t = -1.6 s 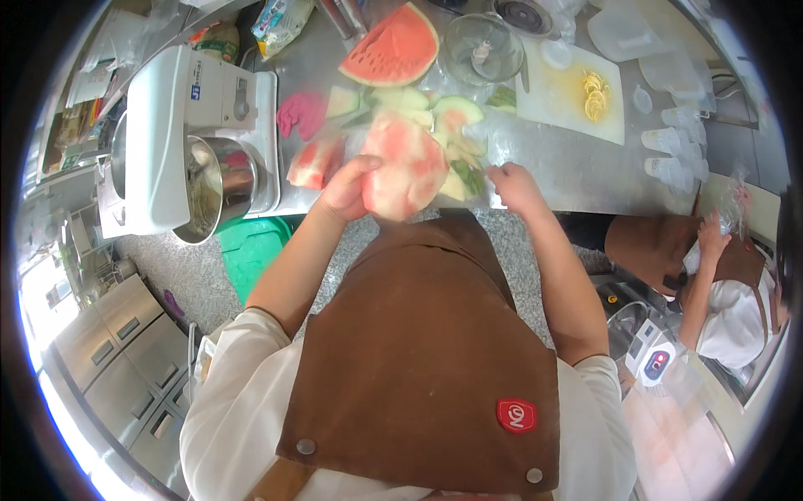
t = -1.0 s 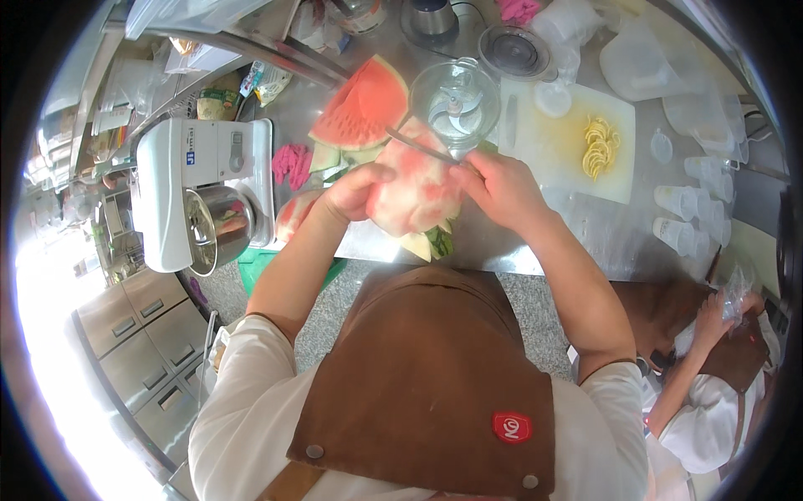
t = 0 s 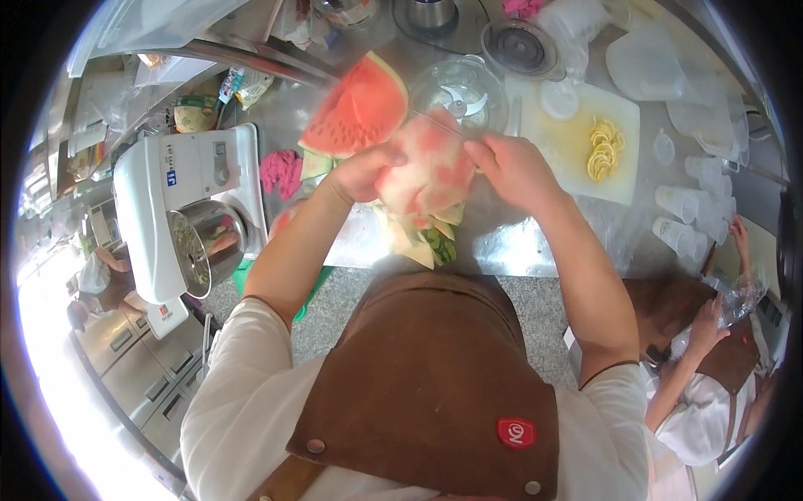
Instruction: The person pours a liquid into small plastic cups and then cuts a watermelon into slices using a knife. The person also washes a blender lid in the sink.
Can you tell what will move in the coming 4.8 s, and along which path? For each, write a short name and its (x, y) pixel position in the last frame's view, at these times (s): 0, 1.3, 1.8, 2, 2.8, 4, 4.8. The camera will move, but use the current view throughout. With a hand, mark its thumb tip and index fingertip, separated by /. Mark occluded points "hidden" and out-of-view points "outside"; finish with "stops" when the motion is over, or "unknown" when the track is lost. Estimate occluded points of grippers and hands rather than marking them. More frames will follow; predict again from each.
peeled watermelon chunk: (427, 167) (433, 158) (447, 176) (447, 163) (434, 124) (423, 120) (434, 140)
kitchen knife: (449, 129) (463, 129) (464, 130) (485, 123) (471, 117) (492, 137) (490, 116)
left hand: (404, 160)/(435, 147) (411, 158)/(438, 140) (416, 173)/(456, 149) (420, 159)/(453, 133) (408, 124)/(432, 107) (405, 114)/(429, 107) (426, 131)/(443, 117)
right hand: (471, 148)/(488, 157) (479, 149)/(496, 157) (494, 150)/(503, 154) (506, 139)/(512, 150) (488, 144)/(488, 159) (507, 149)/(505, 161) (511, 136)/(508, 152)

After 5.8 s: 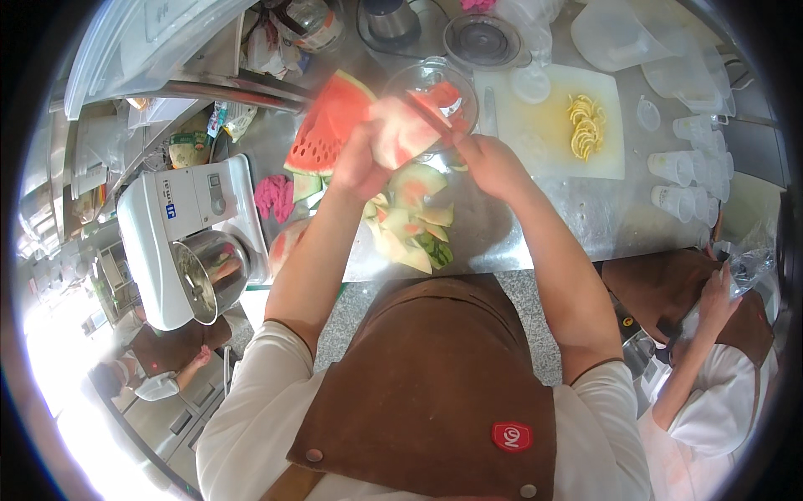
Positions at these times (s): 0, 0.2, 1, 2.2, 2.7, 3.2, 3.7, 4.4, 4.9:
peeled watermelon chunk: (401, 130) (405, 134) (390, 139) (412, 143) (432, 132) (436, 129) (421, 120) (403, 137) (409, 133)
kitchen knife: (435, 118) (438, 121) (436, 145) (416, 122) (461, 102) (459, 83) (458, 103) (456, 130) (448, 120)
left hand: (379, 121)/(406, 110) (381, 122)/(408, 110) (359, 129)/(398, 108) (393, 126)/(416, 114) (426, 122)/(438, 112) (431, 122)/(430, 108) (422, 137)/(406, 107) (403, 135)/(418, 108) (400, 131)/(420, 112)
right hand: (458, 135)/(463, 154) (462, 140)/(466, 161) (453, 160)/(455, 180) (455, 141)/(472, 149) (480, 118)/(492, 128) (486, 114)/(476, 129) (466, 135)/(456, 147) (466, 146)/(481, 156) (465, 146)/(481, 159)

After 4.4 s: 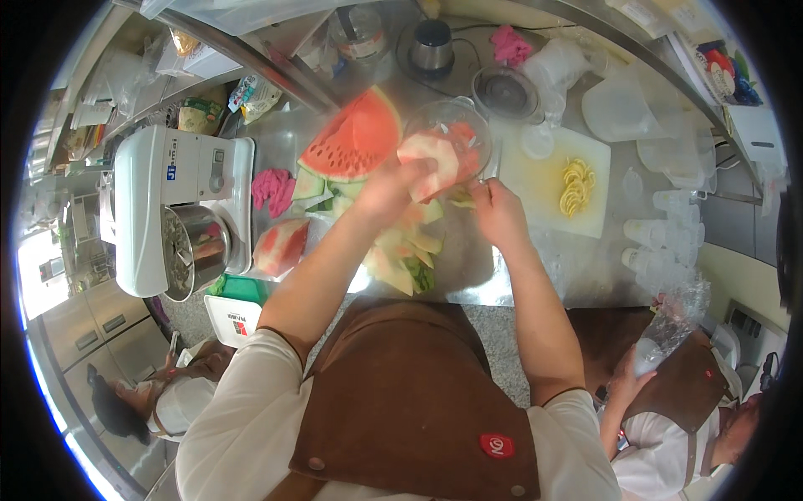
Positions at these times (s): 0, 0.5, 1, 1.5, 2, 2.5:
peeled watermelon chunk: (429, 163) (432, 161) (427, 159) (434, 167) (425, 155) (416, 141)
kitchen knife: (467, 168) (462, 158) (454, 157) (444, 157) (467, 168) (458, 148)
left hand: (432, 161)/(446, 141) (428, 157)/(444, 144) (428, 162)/(442, 155) (436, 173)/(440, 155) (423, 150)/(438, 143) (411, 132)/(433, 128)
right hand: (473, 184)/(483, 195) (472, 184)/(482, 199) (468, 174)/(479, 182) (475, 176)/(484, 185) (477, 183)/(477, 195) (466, 164)/(470, 177)

